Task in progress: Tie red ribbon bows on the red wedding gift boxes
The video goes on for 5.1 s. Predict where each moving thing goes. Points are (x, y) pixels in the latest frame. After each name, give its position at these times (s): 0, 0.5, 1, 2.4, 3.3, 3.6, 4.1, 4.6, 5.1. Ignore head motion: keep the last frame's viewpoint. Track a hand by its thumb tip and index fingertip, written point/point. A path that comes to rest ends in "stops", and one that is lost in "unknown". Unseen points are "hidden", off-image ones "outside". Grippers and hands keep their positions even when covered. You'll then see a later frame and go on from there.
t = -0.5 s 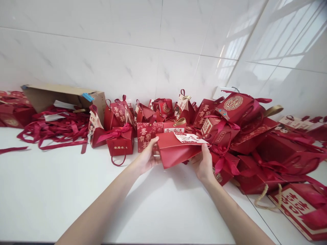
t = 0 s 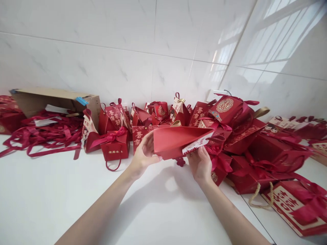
tapered red gift box with white illustrated card: (179, 142) (173, 151) (173, 148) (168, 174) (169, 175) stops
left hand: (163, 157)/(156, 131) (153, 139)/(161, 143) (154, 144)/(159, 148) (167, 157)/(169, 152) (169, 157)/(168, 158) stops
right hand: (199, 145)/(197, 144) (195, 145)/(190, 159) (194, 147)/(191, 156) (179, 159)/(182, 155) (178, 158)/(181, 157) (177, 157)/(181, 157) (177, 155)/(175, 156) (177, 155)/(177, 159) (178, 155)/(178, 159)

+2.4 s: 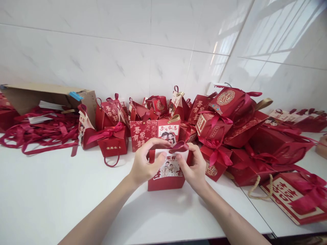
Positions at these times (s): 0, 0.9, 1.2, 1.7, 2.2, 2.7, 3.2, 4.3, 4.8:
tapered red gift box with white illustrated card: (167, 169) (168, 170) (168, 170) (168, 169) (169, 170) (169, 170) (169, 171) (198, 142) (194, 142)
left hand: (166, 151)/(168, 147) (167, 152)/(167, 152) (167, 150)/(167, 152) (167, 150)/(168, 150) (168, 151)/(169, 150) (167, 151)/(168, 151) (167, 150)/(168, 151) (169, 161)/(165, 134) (171, 158)/(163, 133)
right hand: (178, 154)/(181, 149) (177, 152)/(180, 151) (176, 151)/(180, 151) (176, 150)/(174, 151) (176, 150)/(176, 153) (176, 150)/(176, 153) (178, 150)/(177, 154) (224, 144)/(227, 135) (224, 147)/(217, 131)

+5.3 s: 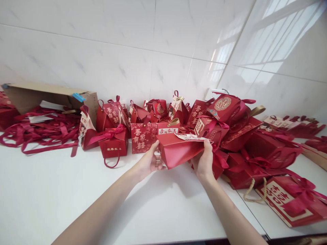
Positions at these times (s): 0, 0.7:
tapered red gift box with white illustrated card: (180, 148) (174, 153)
left hand: (160, 141)/(164, 150) (158, 146)/(159, 136)

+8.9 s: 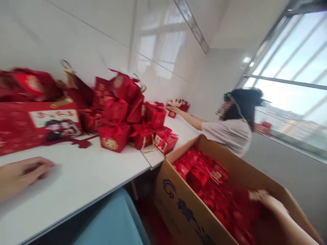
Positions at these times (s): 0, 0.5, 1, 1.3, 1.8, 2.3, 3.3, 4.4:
square red gift box with gold emblem and ribbon: (114, 136) (114, 136) (114, 136) (114, 136) (112, 141) (44, 194) (41, 200) hidden

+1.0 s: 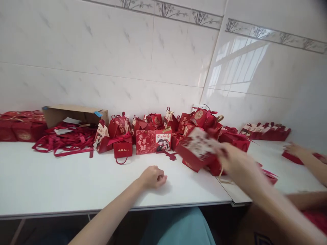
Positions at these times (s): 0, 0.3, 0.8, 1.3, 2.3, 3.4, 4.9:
tapered red gift box with white illustrated card: hidden (150, 149) (153, 142) stops
square red gift box with gold emblem and ribbon: (194, 156) (194, 156) (193, 157) (172, 177) (172, 180) (176, 175) (173, 181)
left hand: (163, 175)/(160, 181) (161, 173)/(164, 172) (156, 164)/(160, 161) (155, 158)/(157, 157) (164, 171)/(159, 182) (169, 124)/(173, 124) (161, 168)/(160, 172)

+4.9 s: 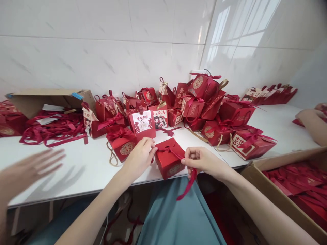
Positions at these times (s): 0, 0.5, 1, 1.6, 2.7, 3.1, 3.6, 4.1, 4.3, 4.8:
square red gift box with gold emblem and ribbon: (170, 159) (166, 167) (161, 166) (162, 168) (166, 170) stops
left hand: (155, 148)/(155, 152) (164, 168)/(156, 162) (152, 147)/(152, 150) (150, 162)/(138, 167) (155, 163)/(151, 167) (157, 158)/(154, 163) (155, 155)/(157, 160) (166, 147)/(167, 148) (164, 148)/(161, 150) (165, 157)/(164, 160)
right hand: (178, 162)/(187, 164) (181, 163)/(189, 168) (184, 165)/(193, 169) (183, 168)/(189, 173) (174, 157)/(172, 160) (165, 155)/(160, 154) (164, 155)/(168, 150) (166, 158)/(168, 145) (166, 157)/(169, 144) (167, 154)/(169, 146)

